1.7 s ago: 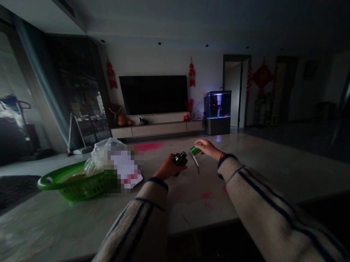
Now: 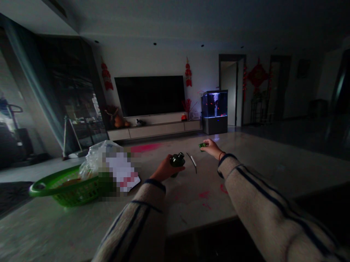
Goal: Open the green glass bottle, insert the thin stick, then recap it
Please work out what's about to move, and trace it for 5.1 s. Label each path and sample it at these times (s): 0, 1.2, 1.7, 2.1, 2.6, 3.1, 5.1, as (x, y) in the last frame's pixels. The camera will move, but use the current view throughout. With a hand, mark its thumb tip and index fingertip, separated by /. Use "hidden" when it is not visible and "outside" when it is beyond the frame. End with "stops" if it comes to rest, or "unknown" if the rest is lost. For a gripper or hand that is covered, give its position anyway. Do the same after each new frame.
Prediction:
shiny green bottle cap: (203, 146) (204, 155) stops
right hand: (201, 149)/(203, 142) (188, 148)/(186, 149) (178, 163)/(178, 159) (177, 161)/(179, 159) (178, 159)/(180, 156) (181, 160)/(184, 154) (195, 162)/(192, 164)

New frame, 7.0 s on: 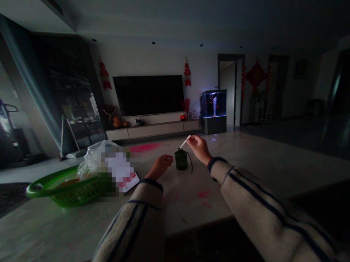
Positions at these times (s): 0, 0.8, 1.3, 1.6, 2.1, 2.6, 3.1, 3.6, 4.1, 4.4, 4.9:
thin dark reed stick: (191, 162) (191, 162) (192, 162) (192, 159) (192, 152) (192, 141) (193, 137) (195, 138) (192, 141) (189, 145) (189, 144)
right hand: (187, 141)/(188, 140) (183, 148)/(184, 146) (195, 164)/(192, 165) (190, 162)/(191, 164) (191, 158)/(190, 159) (196, 136)/(197, 137) (203, 130)/(204, 133) (196, 134)/(198, 136) (192, 138)/(192, 138) (187, 140)/(188, 143) (186, 143)/(186, 145)

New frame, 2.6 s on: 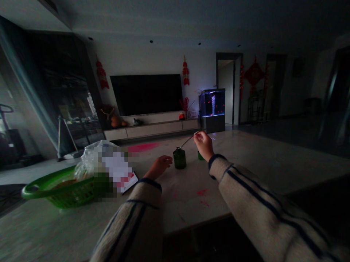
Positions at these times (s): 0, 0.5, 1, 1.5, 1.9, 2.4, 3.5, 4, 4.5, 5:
thin dark reed stick: (188, 140) (189, 137) (190, 138) (186, 141) (183, 144) (183, 144) (174, 138) (173, 138) stops
left hand: (171, 161)/(172, 161) (172, 161)/(172, 161) (171, 161)/(172, 160) (173, 161)/(173, 160) (173, 160)/(173, 160) (173, 161)/(173, 161) (172, 162)/(172, 161) (170, 164)/(171, 165) (170, 171)/(168, 169) (170, 173)/(168, 170)
right hand: (194, 135)/(195, 136) (200, 130)/(201, 132) (194, 134)/(195, 135) (190, 138)/(190, 138) (185, 140)/(186, 142) (184, 143)/(184, 145) (179, 163)/(183, 152) unknown

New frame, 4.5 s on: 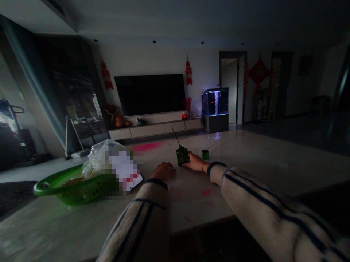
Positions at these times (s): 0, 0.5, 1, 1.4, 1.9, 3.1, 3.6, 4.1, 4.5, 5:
right hand: (182, 166)/(185, 156) (182, 163)/(183, 151) (182, 161)/(181, 153) (181, 160)/(181, 150) (174, 147)/(181, 141) (175, 148)/(182, 146) (178, 149)/(183, 143) (178, 149)/(183, 143) (177, 152)/(184, 144) (181, 153)/(181, 147)

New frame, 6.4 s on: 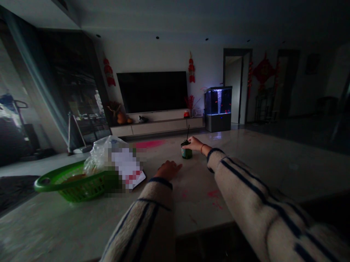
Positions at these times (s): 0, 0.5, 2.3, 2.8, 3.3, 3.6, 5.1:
thin dark reed stick: (188, 132) (190, 132) (188, 131) (188, 130) (188, 130) (188, 130) (195, 119)
right hand: (183, 148)/(186, 142) (183, 151)/(184, 145) (184, 157)/(188, 151) (197, 151)/(195, 150) (202, 149)/(199, 137) (204, 144)/(204, 145) (194, 116)/(192, 118)

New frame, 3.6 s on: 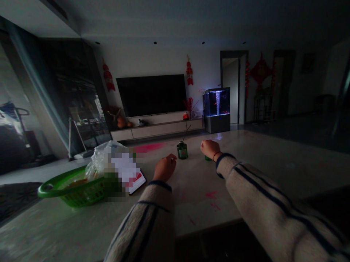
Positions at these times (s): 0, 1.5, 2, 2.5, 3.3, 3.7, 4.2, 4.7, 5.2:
thin dark reed stick: (186, 132) (192, 122) (196, 164) stops
left hand: (173, 160)/(175, 159) (174, 168)/(173, 166) (173, 168)/(173, 171) (174, 169)/(174, 171) (175, 172)/(176, 171) stops
right hand: (202, 146)/(202, 147) (191, 119)/(189, 121) (184, 138)/(182, 139) (182, 142)/(180, 143) (180, 145)/(183, 142) (181, 145)/(181, 142) (181, 143)/(179, 140) (180, 145)/(180, 142) (180, 146)/(179, 143)

